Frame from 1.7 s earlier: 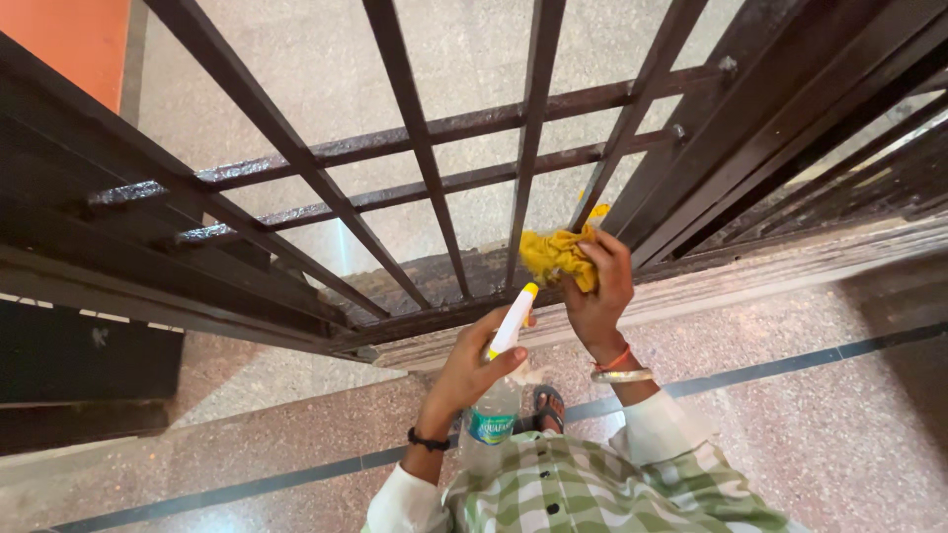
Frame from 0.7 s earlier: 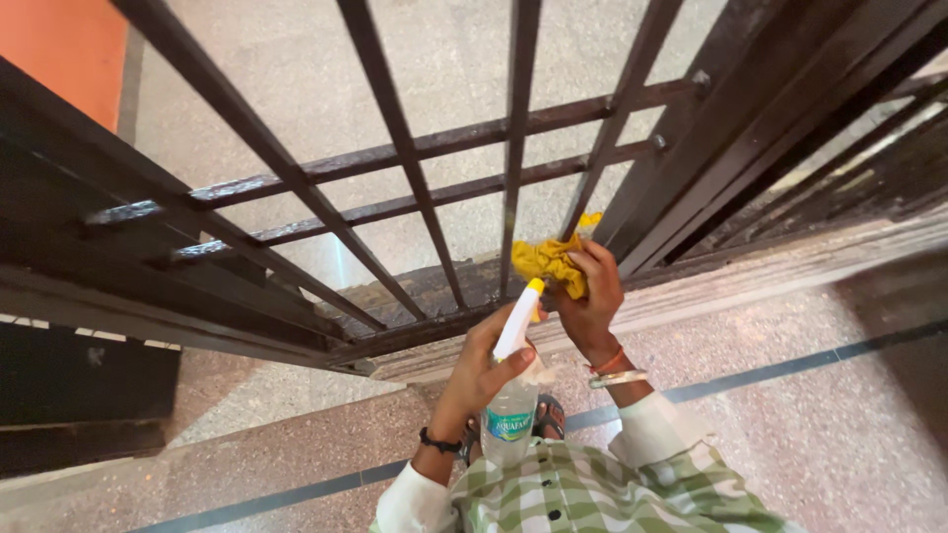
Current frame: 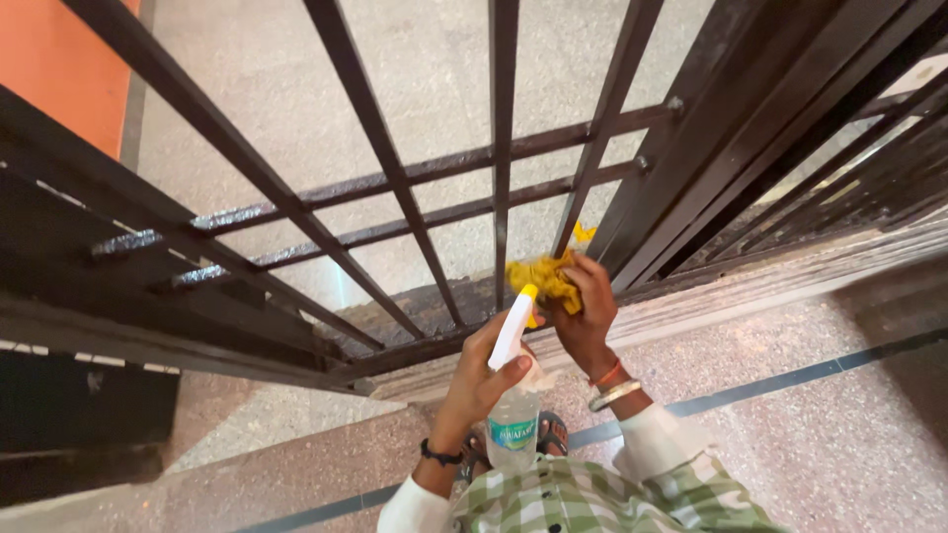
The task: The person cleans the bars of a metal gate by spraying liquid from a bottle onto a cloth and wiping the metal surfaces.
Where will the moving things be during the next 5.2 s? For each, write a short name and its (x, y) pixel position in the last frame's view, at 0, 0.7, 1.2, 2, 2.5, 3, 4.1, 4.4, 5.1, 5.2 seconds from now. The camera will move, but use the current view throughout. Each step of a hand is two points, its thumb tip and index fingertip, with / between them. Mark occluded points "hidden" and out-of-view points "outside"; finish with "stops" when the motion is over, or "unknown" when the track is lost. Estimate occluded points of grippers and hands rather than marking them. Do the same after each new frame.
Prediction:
clear spray bottle with white and yellow trigger: (512, 385) (515, 383) (508, 381) (503, 387) (503, 387) (504, 388) (517, 377) (516, 378) (546, 370) (549, 369)
yellow cleaning cloth: (545, 280) (546, 280) (553, 258) (564, 230) (562, 226) (576, 205) (579, 189) (576, 192) (609, 171) (627, 160)
left hand: (528, 359)/(533, 316) (527, 362)/(533, 317) (524, 359)/(528, 316) (521, 365)/(527, 320) (524, 367)/(527, 316) (523, 369)/(526, 321) (537, 365)/(539, 294) (533, 363)/(535, 285) (561, 359)/(562, 285) (567, 359)/(565, 285)
right hand: (550, 289)/(566, 271) (552, 285)/(567, 263) (565, 272)/(582, 246) (580, 239)/(605, 216) (574, 232)/(599, 206) (584, 208)/(620, 171) (581, 191)/(622, 148) (576, 201)/(610, 161) (602, 176)/(645, 130) (621, 177)/(673, 123)

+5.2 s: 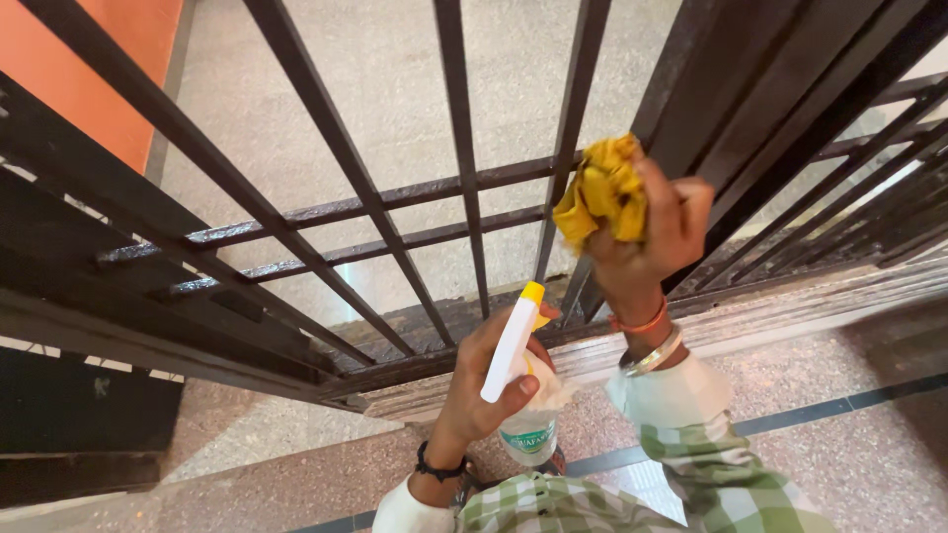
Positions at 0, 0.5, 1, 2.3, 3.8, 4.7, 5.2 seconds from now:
clear spray bottle with white and yellow trigger: (521, 389) (542, 377) (561, 386) (521, 428) (602, 396) stops
yellow cleaning cloth: (601, 192) (581, 199) (593, 223) (621, 212) (633, 202) (627, 221) (619, 221)
left hand: (538, 380)/(542, 308) (556, 369)/(556, 300) (565, 378)/(557, 305) (527, 418)/(533, 343) (613, 387)/(602, 317) (617, 385)/(607, 322) (618, 387)/(612, 324)
right hand: (596, 208)/(644, 159) (565, 209)/(601, 171) (593, 232)/(614, 200) (623, 217)/(672, 176) (660, 204)/(667, 141) (638, 216)/(658, 151) (654, 192)/(650, 150)

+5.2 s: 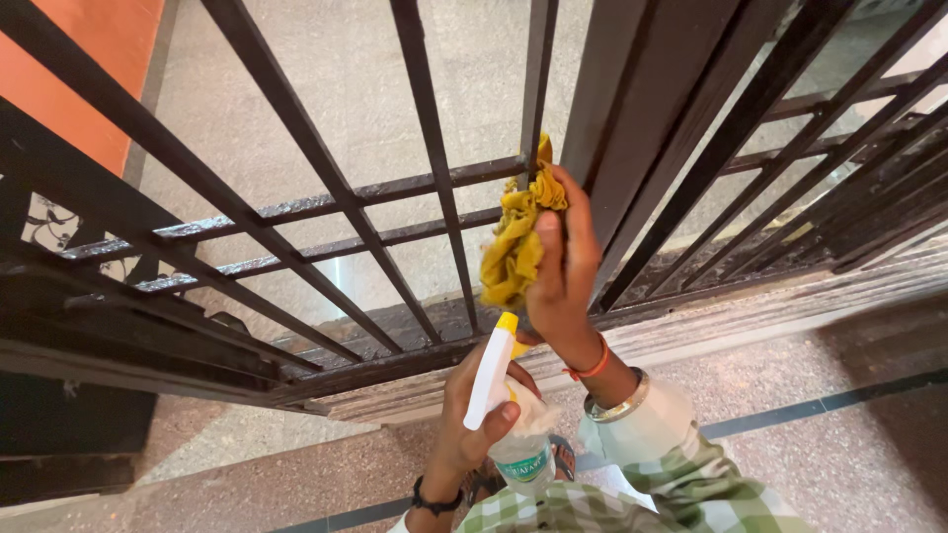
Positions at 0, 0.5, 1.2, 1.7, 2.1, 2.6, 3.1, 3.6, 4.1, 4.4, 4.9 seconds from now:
clear spray bottle with white and yellow trigger: (512, 415) (512, 414) (501, 418) (489, 417) (487, 420) (485, 424) (479, 423) (480, 429) (482, 435) (484, 434) (487, 428)
yellow cleaning cloth: (518, 237) (516, 232) (525, 239) (526, 229) (517, 220) (509, 239) (524, 254) (549, 229) (537, 245) (537, 242) (538, 262)
left hand: (515, 404)/(527, 338) (517, 407)/(522, 339) (510, 409)/(517, 340) (494, 409)/(500, 337) (492, 413)/(501, 341) (493, 418)/(505, 349) (488, 414)/(499, 346) (488, 421)/(499, 352) (492, 426)/(501, 353) (493, 428)/(503, 354) (498, 420)/(507, 351)
right hand: (548, 209)/(550, 165) (555, 219)/(552, 173) (550, 210)/(555, 174) (514, 274)/(563, 181) (507, 238)/(545, 175) (538, 261)/(546, 197) (523, 267)/(569, 214) (523, 274)/(570, 225) (540, 263)/(549, 223) (546, 270)/(551, 225) (545, 284)/(550, 239)

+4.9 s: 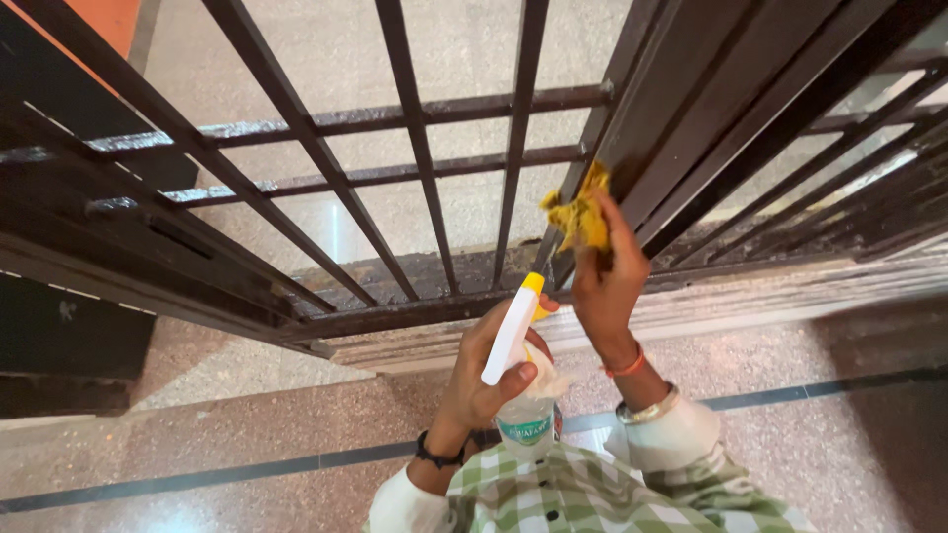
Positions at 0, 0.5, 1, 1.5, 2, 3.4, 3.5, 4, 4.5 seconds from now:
yellow cleaning cloth: (581, 213) (579, 214) (567, 240) (573, 228) (559, 252) (547, 275) (550, 276) (556, 263) (556, 261)
left hand: (535, 368)/(543, 301) (536, 370)/(544, 301) (534, 370)/(544, 304) (539, 367)/(548, 302) (536, 364)/(544, 300) (537, 353)/(541, 296) (538, 356)/(544, 301) (537, 353)/(545, 299) (528, 333)/(532, 291)
right hand: (584, 238)/(597, 190) (576, 241)/(597, 199) (582, 270)/(583, 217) (571, 258)/(586, 216) (567, 274)/(573, 230) (545, 291)/(551, 259) (552, 289)/(554, 259) (560, 286)/(563, 251) (560, 273)/(562, 241)

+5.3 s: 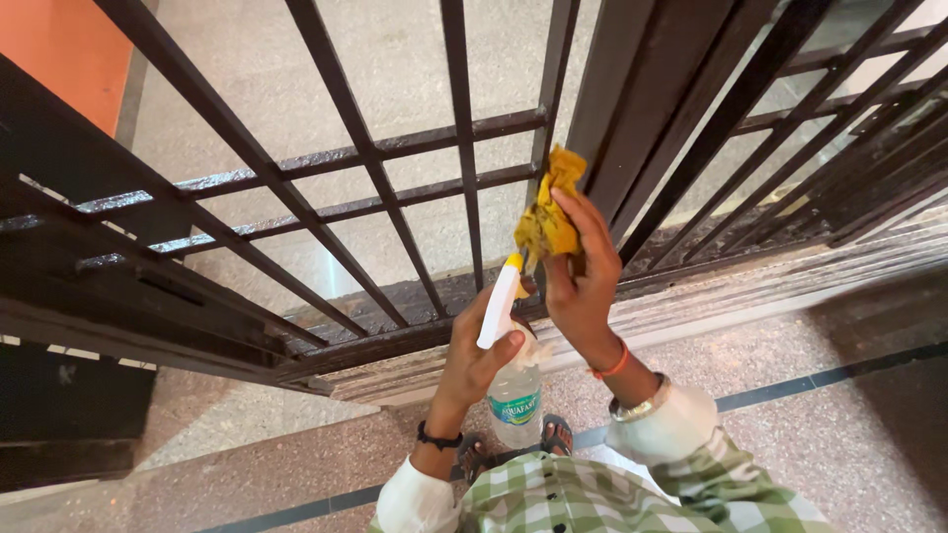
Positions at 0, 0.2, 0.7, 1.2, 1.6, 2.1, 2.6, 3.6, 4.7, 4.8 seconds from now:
clear spray bottle with white and yellow trigger: (511, 355) (514, 357) (528, 353) (536, 347) (545, 344) (546, 339) (554, 335) (546, 334) stops
yellow cleaning cloth: (550, 212) (549, 207) (650, 124) (640, 122) (641, 143) (675, 96) (641, 143) (655, 120) (676, 87) (634, 135)
left hand: (522, 334)/(520, 285) (523, 339)/(526, 282) (544, 340)/(550, 279) (551, 332)/(554, 271) (560, 329)/(565, 270) (562, 329)/(566, 264) (567, 323)/(574, 259) (562, 323)/(565, 256) stops
right hand: (548, 243)/(560, 198) (560, 239)/(543, 198) (635, 161)/(640, 129) (642, 163)/(635, 120) (644, 167)/(625, 143) (670, 145)/(670, 105) (646, 167)/(628, 146) (654, 143)/(647, 128) (676, 125)/(675, 110) (641, 160)/(625, 156)

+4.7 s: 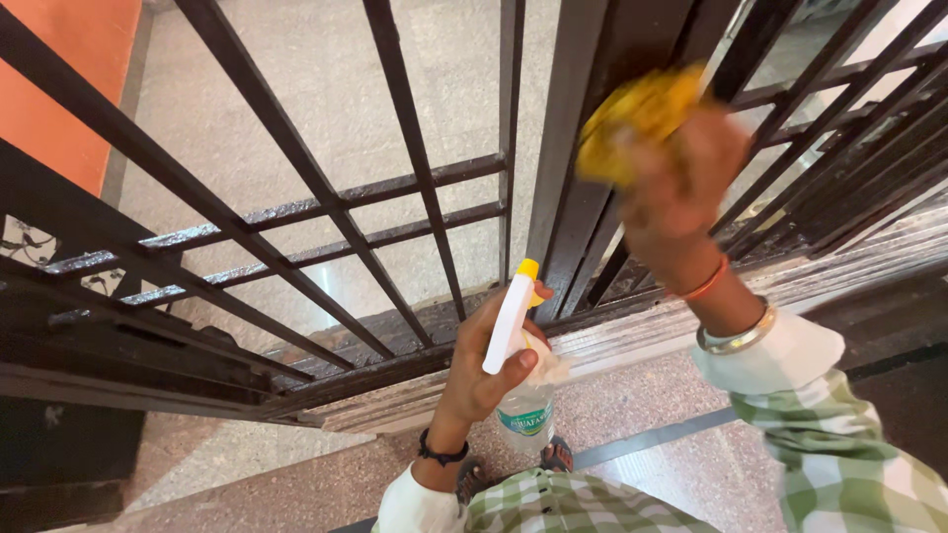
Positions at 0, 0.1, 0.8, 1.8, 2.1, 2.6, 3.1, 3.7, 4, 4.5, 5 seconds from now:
clear spray bottle with white and yellow trigger: (520, 367) (520, 366) (523, 368) (529, 368) (529, 368) (528, 365) (532, 366) (537, 360) (545, 358) (552, 357) (561, 360)
yellow cleaning cloth: (634, 123) (598, 169) (599, 191) (622, 175) (615, 188) (595, 198) (607, 202) (600, 215) (591, 227) (605, 216) (594, 225)
left hand: (533, 357)/(536, 288) (533, 356)/(538, 287) (537, 358)/(542, 288) (547, 358)/(551, 291) (547, 360)/(551, 290) (542, 356)/(549, 293) (548, 357)/(552, 290) (553, 351)/(556, 283) (559, 348)/(561, 283) (567, 349)/(567, 282) (575, 351)/(573, 284)
right hand: (637, 159)/(634, 146) (607, 191)/(590, 189) (604, 218)/(593, 209) (623, 196)/(613, 180) (596, 207)/(605, 192) (593, 222)/(590, 190) (586, 229)/(598, 202) (606, 237)/(595, 223) (589, 248)/(586, 234) (589, 240)/(600, 221) (592, 250)/(591, 237)

